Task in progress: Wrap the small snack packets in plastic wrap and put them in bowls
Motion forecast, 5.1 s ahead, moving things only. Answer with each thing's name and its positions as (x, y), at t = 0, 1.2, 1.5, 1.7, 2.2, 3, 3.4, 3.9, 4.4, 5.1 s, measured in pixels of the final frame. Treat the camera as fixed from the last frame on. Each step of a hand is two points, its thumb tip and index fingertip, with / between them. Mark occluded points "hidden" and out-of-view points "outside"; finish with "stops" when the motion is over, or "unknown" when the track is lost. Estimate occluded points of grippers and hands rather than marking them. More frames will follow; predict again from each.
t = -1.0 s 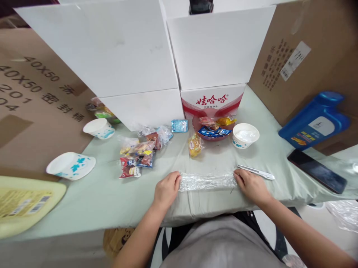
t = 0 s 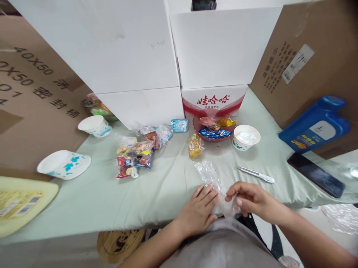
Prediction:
clear plastic wrap sheet: (218, 190) (207, 180) (208, 179) (208, 181) (205, 170) (202, 170) (241, 130) hidden hidden hidden
yellow snack packet: (195, 146) (195, 146) (195, 146) (195, 146) (195, 146) (195, 146) (195, 146) (195, 146) (196, 154) (206, 168)
clear plastic wrap sheet: (195, 144) (195, 144) (195, 144) (195, 144) (195, 144) (195, 144) (195, 144) (195, 144) (197, 152) (208, 168)
white utility knife: (256, 174) (256, 174) (256, 174) (256, 174) (256, 174) (256, 174) (256, 174) (256, 174) (256, 174) (248, 172)
left hand: (217, 218)/(222, 198) (206, 181)/(206, 181) (202, 182)/(204, 181) (202, 182)/(206, 182) (195, 182)/(203, 169) (198, 179)/(204, 173) (197, 177)/(201, 177) (197, 177)/(201, 177) (186, 170)/(187, 164) (199, 181)/(207, 177)
right hand: (235, 200)/(228, 198) (211, 182)/(205, 176) (219, 196)/(212, 194) (214, 202)/(209, 195) (208, 165)/(206, 165) (206, 175)/(199, 168) (242, 135)/(240, 130) (205, 153)/(204, 142) (206, 157)/(197, 155) (252, 175)/(249, 170)

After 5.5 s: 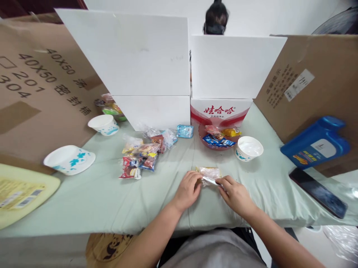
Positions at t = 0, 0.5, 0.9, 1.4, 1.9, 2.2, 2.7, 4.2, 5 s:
yellow snack packet: (209, 176) (209, 176) (208, 176) (205, 177) (205, 175) (208, 181) (225, 138) (222, 132) (222, 132)
clear plastic wrap sheet: (210, 175) (215, 177) (206, 175) (205, 172) (206, 177) (211, 190) (212, 182) (197, 190) (188, 186)
white utility knife: (215, 183) (249, 181) (257, 187) stops
left hand: (199, 183)/(205, 179) (193, 175)/(194, 175) (182, 177)/(184, 176) (190, 174)/(191, 166) (190, 185)/(192, 186) (194, 182)/(197, 181) (193, 178)/(190, 167) (163, 210)/(166, 193) (162, 197)/(155, 185)
right hand: (220, 186)/(216, 182) (247, 183)/(245, 180) (226, 179)/(224, 176) (215, 174)/(210, 173) (215, 175)/(213, 167) (215, 188)/(210, 172) (229, 147)/(235, 135) (248, 208)/(242, 210) (218, 179)/(218, 181)

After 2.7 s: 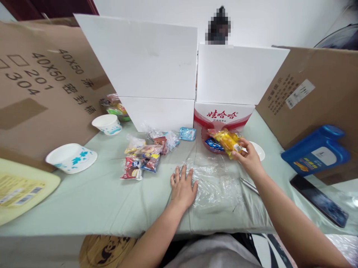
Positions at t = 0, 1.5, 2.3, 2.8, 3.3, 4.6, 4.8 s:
clear plastic wrap sheet: (214, 186) (199, 193) (190, 189) (204, 192) (199, 193) (206, 192) (201, 193)
left hand: (195, 181)/(192, 170) (165, 213)/(167, 196) (164, 199)/(156, 187) (171, 197)/(172, 195) (169, 196)/(167, 178) (196, 206)/(197, 186) (195, 206)/(197, 185)
right hand: (232, 151)/(237, 140) (250, 213)/(245, 215) (220, 183)/(219, 185) (243, 187)/(239, 180) (232, 186)/(225, 178) (232, 177)/(228, 170) (209, 197)/(207, 181)

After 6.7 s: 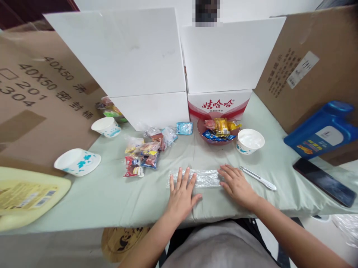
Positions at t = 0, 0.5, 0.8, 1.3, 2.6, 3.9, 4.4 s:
clear plastic wrap sheet: (202, 179) (216, 186) (213, 182) (206, 178) (210, 191) (201, 177) (243, 136)
left hand: (198, 192)/(196, 175) (216, 213)/(219, 194) (213, 218)/(221, 202) (210, 211)/(215, 196) (201, 186)/(209, 186) (194, 179)/(200, 176) (194, 178)/(199, 179)
right hand: (221, 182)/(218, 170) (241, 202)/(234, 194) (224, 186)/(217, 186) (201, 159)/(198, 160) (219, 207)/(210, 205) (203, 182)/(200, 180) (245, 137)/(243, 136)

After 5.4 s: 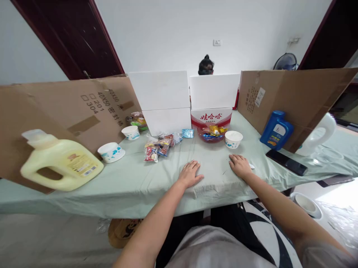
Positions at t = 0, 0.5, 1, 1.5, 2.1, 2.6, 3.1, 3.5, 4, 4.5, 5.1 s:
white utility knife: (251, 165) (251, 165) (251, 165) (251, 165) (251, 165) (251, 165) (251, 165) (224, 161) (244, 153) stops
light blue snack packet: (188, 133) (188, 133) (188, 133) (188, 133) (188, 133) (188, 134) (213, 164) (206, 163) (210, 162) (213, 165) (214, 165)
clear plastic wrap sheet: (188, 133) (188, 133) (188, 133) (188, 133) (188, 133) (188, 134) (212, 165) (206, 164) (209, 162) (212, 166) (211, 173)
left hand: (202, 175)/(201, 165) (200, 175)/(200, 168) (196, 172)/(198, 168) (195, 172)/(198, 169) (193, 155)/(195, 151) (191, 131)/(188, 129) (214, 175)/(213, 167) (204, 167)/(204, 157) (205, 166)/(206, 164) (191, 162)/(189, 161) (204, 181)/(209, 181)
right hand: (230, 161)/(230, 155) (231, 161)/(230, 155) (231, 161)/(231, 155) (231, 161)/(231, 156) (231, 162)/(230, 157) (231, 162)/(230, 158) (237, 161)/(231, 158) (212, 165)/(204, 162) (214, 163)/(212, 155) (236, 162)/(236, 163) (224, 177)/(222, 172)

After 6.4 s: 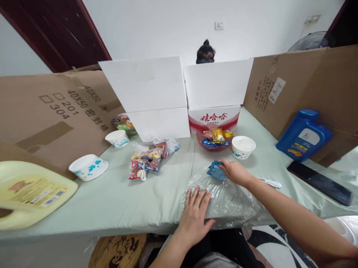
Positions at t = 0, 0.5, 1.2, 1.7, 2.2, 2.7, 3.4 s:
light blue snack packet: (217, 171) (205, 136) stops
clear plastic wrap sheet: (224, 198) (221, 192) (212, 204) (203, 202) (204, 202) (205, 197) (204, 202)
left hand: (209, 218)/(212, 195) (211, 220)/(212, 199) (195, 215)/(195, 197) (182, 185)/(182, 174) (158, 185)/(160, 181) (172, 229)/(181, 219) (174, 213)/(175, 205)
right hand: (220, 166)/(218, 163) (212, 134)/(211, 131) (236, 218)/(227, 196) (224, 181)/(222, 171) (238, 173)/(233, 171) (242, 223)/(239, 197) (235, 203)/(231, 198)

